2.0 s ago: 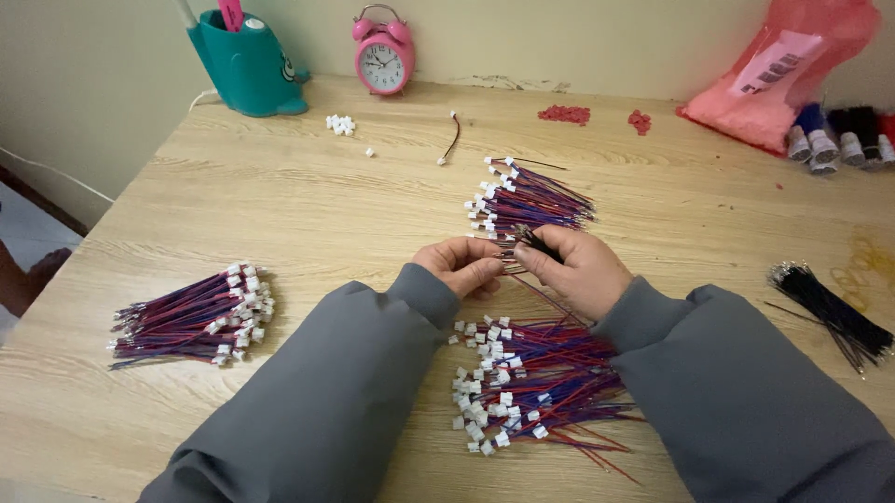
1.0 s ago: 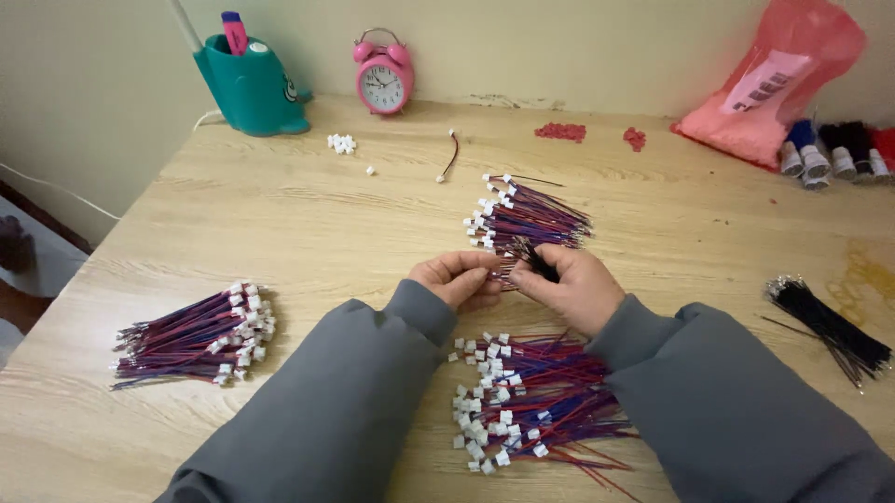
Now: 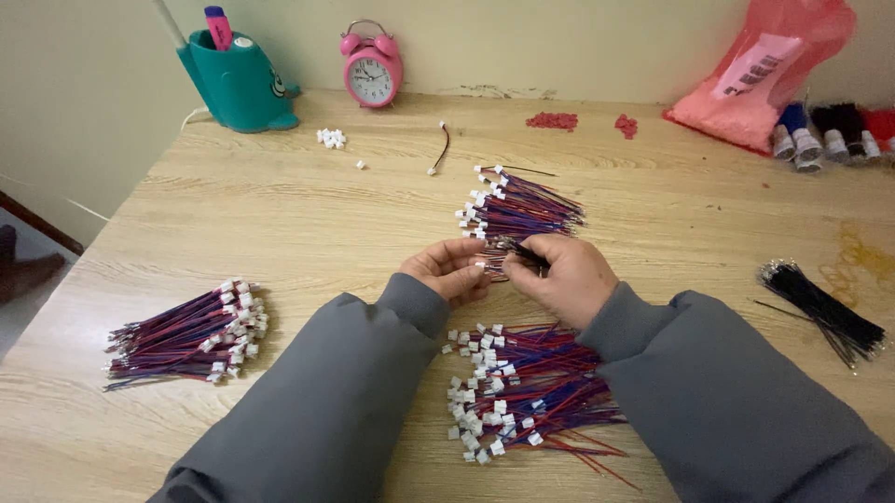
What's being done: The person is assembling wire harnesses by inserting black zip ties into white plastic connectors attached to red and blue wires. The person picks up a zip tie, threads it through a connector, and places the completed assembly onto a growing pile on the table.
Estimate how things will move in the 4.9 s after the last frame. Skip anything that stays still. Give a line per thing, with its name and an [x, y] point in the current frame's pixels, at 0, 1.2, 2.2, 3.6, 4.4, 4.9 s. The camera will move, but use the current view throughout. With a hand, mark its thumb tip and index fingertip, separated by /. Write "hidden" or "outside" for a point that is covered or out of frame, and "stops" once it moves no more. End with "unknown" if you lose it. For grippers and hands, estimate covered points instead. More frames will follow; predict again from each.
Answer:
bundle of black wires: [529, 256] [520, 259] [596, 191] [539, 248] [531, 259] [525, 262]
white connector with red and blue wires: [496, 265] [497, 271] [522, 272] hidden hidden hidden
left hand: [481, 272]/[479, 247] [488, 271]/[486, 249] [490, 286]/[495, 264] [492, 328]/[497, 302] [486, 280]/[488, 262] [484, 271]/[483, 267]
right hand: [509, 273]/[513, 265] [503, 276]/[509, 271] [580, 199]/[557, 211] [520, 258]/[522, 254] [509, 275]/[511, 271] [505, 275]/[506, 272]

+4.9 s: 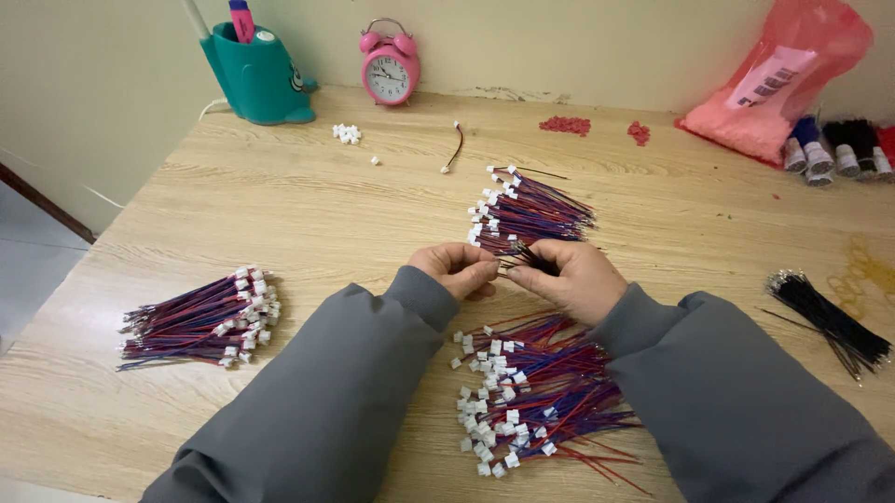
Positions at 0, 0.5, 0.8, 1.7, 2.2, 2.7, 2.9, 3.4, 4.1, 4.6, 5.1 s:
bundle of black wires: [536, 260] [541, 255] [539, 255] [538, 256] [529, 260] [526, 259] [547, 230] [515, 304] [534, 256] [528, 263] [541, 257]
left hand: [494, 268]/[493, 264] [487, 260]/[490, 258] [488, 260]/[491, 258] [490, 260]/[494, 258] [489, 259]/[491, 257] [494, 262]/[496, 259] [483, 252]/[482, 247] [477, 259]/[480, 241] [487, 265]/[490, 253] [500, 268]/[498, 260] [495, 263]/[499, 259]
right hand: [515, 271]/[516, 269] [517, 270]/[518, 265] [517, 268]/[516, 262] [512, 262]/[515, 267] [514, 269]/[519, 273] [511, 268]/[514, 271] [535, 233]/[532, 240] [512, 318]/[522, 308] [527, 268]/[526, 265] [518, 269]/[520, 272] [520, 263]/[520, 265]

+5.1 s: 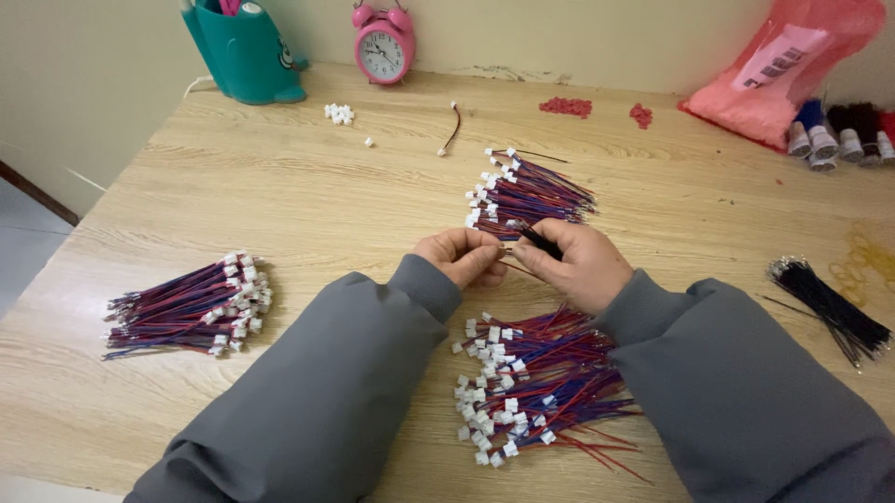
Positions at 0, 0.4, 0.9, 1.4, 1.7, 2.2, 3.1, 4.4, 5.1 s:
bundle of black wires: [541, 243] [535, 245] [539, 244] [536, 245] [536, 247] [535, 248] [529, 250] [518, 244] [522, 251]
white connector with red and blue wires: [517, 264] [504, 252] [507, 251] [506, 254] [507, 255] [507, 256] [506, 259] [493, 250] [493, 250]
left hand: [493, 249]/[497, 245] [486, 245]/[495, 225] [485, 251]/[491, 238] [489, 256]/[493, 233] [490, 257]/[492, 233] [492, 258]/[494, 235] [495, 258]/[497, 237] [486, 321]/[499, 293] [488, 323]/[490, 312]

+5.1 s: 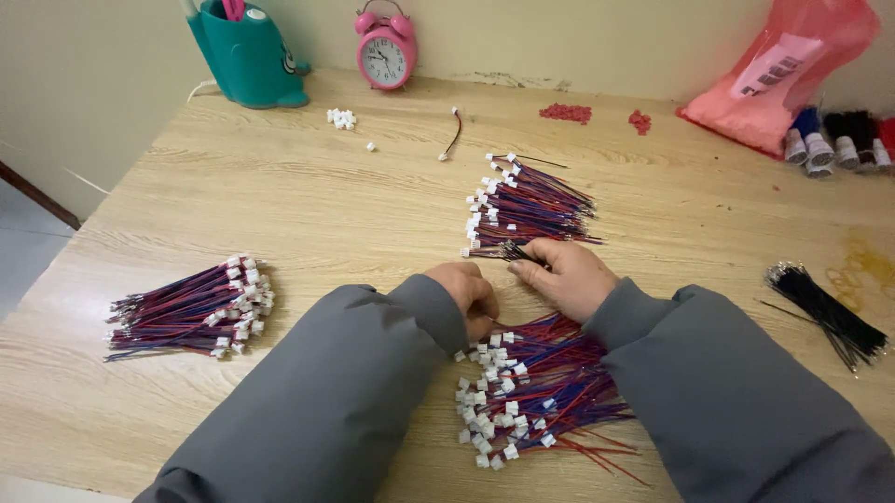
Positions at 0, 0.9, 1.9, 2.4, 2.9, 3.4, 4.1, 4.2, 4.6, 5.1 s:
bundle of black wires: [523, 254] [531, 258] [532, 248] [531, 250] [526, 254] [548, 224] [533, 269] [535, 271] [535, 247] [523, 240]
white connector with red and blue wires: [512, 326] [517, 281] [519, 272] [512, 268] [507, 263] [518, 266] [502, 258] [502, 258] [502, 259] [494, 249]
white connector with red and blue wires: hidden hidden hidden hidden hidden hidden hidden hidden [538, 319] [519, 317]
left hand: [489, 326]/[491, 315] [486, 267]/[490, 258] [486, 260]/[488, 252] [484, 258]/[486, 250] [488, 257]/[490, 249] [482, 254]/[482, 246] [503, 334]/[503, 305] [506, 339]/[504, 314] [509, 336]/[510, 323] [477, 314]/[488, 298]
right hand: [517, 264]/[517, 270] [514, 271]/[513, 263] [514, 256]/[512, 255] [512, 257]/[514, 259] [509, 260]/[513, 262] [534, 226]/[530, 236] [514, 299]/[534, 273] [517, 296]/[541, 276] [526, 269]/[542, 262] [516, 255]/[519, 245]

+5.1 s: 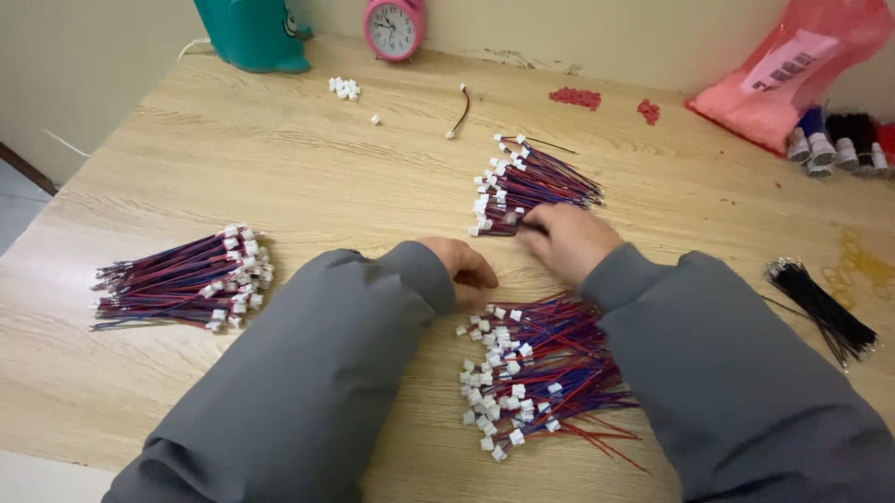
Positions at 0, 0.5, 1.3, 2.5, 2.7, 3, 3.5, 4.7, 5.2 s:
bundle of black wires: [530, 225] [507, 246] [511, 242] [533, 232] [533, 232] [533, 233] [527, 234] [539, 218] [536, 262]
white connector with red and blue wires: [522, 303] [509, 301] [502, 253] [501, 244] [502, 245] [501, 245] [500, 245] [514, 235] [520, 235]
white connector with red and blue wires: hidden hidden hidden hidden hidden hidden hidden [526, 272] [493, 256]
left hand: [479, 299]/[491, 283] [480, 301]/[482, 286] [481, 251]/[482, 237] [482, 239]/[486, 228] [481, 239]/[485, 227] [482, 238]/[485, 226] [483, 238]/[484, 225] [491, 281]/[495, 255] [466, 250]/[475, 233]
right hand: [522, 240]/[525, 230] [507, 250]/[508, 263] [508, 253]/[508, 258] [512, 243]/[511, 239] [512, 240]/[511, 237] [511, 242]/[511, 239] [509, 244]/[513, 243] [534, 225]/[541, 237] [518, 278]/[522, 265]

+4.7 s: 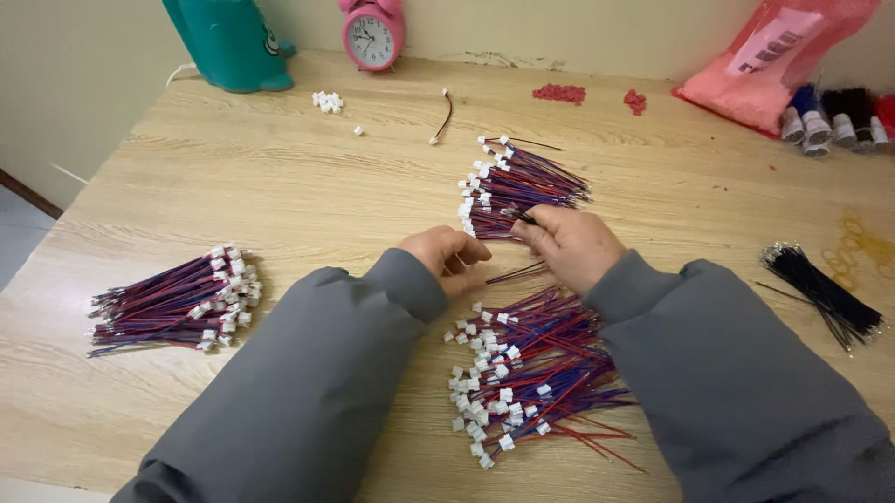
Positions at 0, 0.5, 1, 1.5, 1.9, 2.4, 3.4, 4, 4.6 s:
bundle of black wires: [523, 218] [521, 263] [520, 276] [509, 261] [509, 251] [525, 240] [511, 238] [533, 202] [524, 259]
white connector with red and blue wires: [516, 272] [483, 259] [503, 262] [516, 285] [517, 278] [518, 275] [497, 259] [514, 257] hidden
white connector with red and blue wires: hidden hidden hidden hidden hidden hidden hidden [535, 306] [530, 288]
left hand: [481, 284]/[485, 257] [456, 253]/[463, 236] [479, 276]/[489, 267] [481, 275]/[487, 264] [489, 267]/[490, 257] [490, 257]/[489, 251] [482, 248]/[483, 241] [473, 243]/[472, 228] [498, 279]/[502, 256]
right hand: [518, 225]/[527, 237] [504, 279]/[509, 266] [510, 307]/[520, 289] [511, 267]/[508, 277] [515, 260]/[513, 268] [505, 250]/[503, 245] [499, 250]/[503, 251] [526, 218]/[534, 231] [512, 280]/[522, 271]

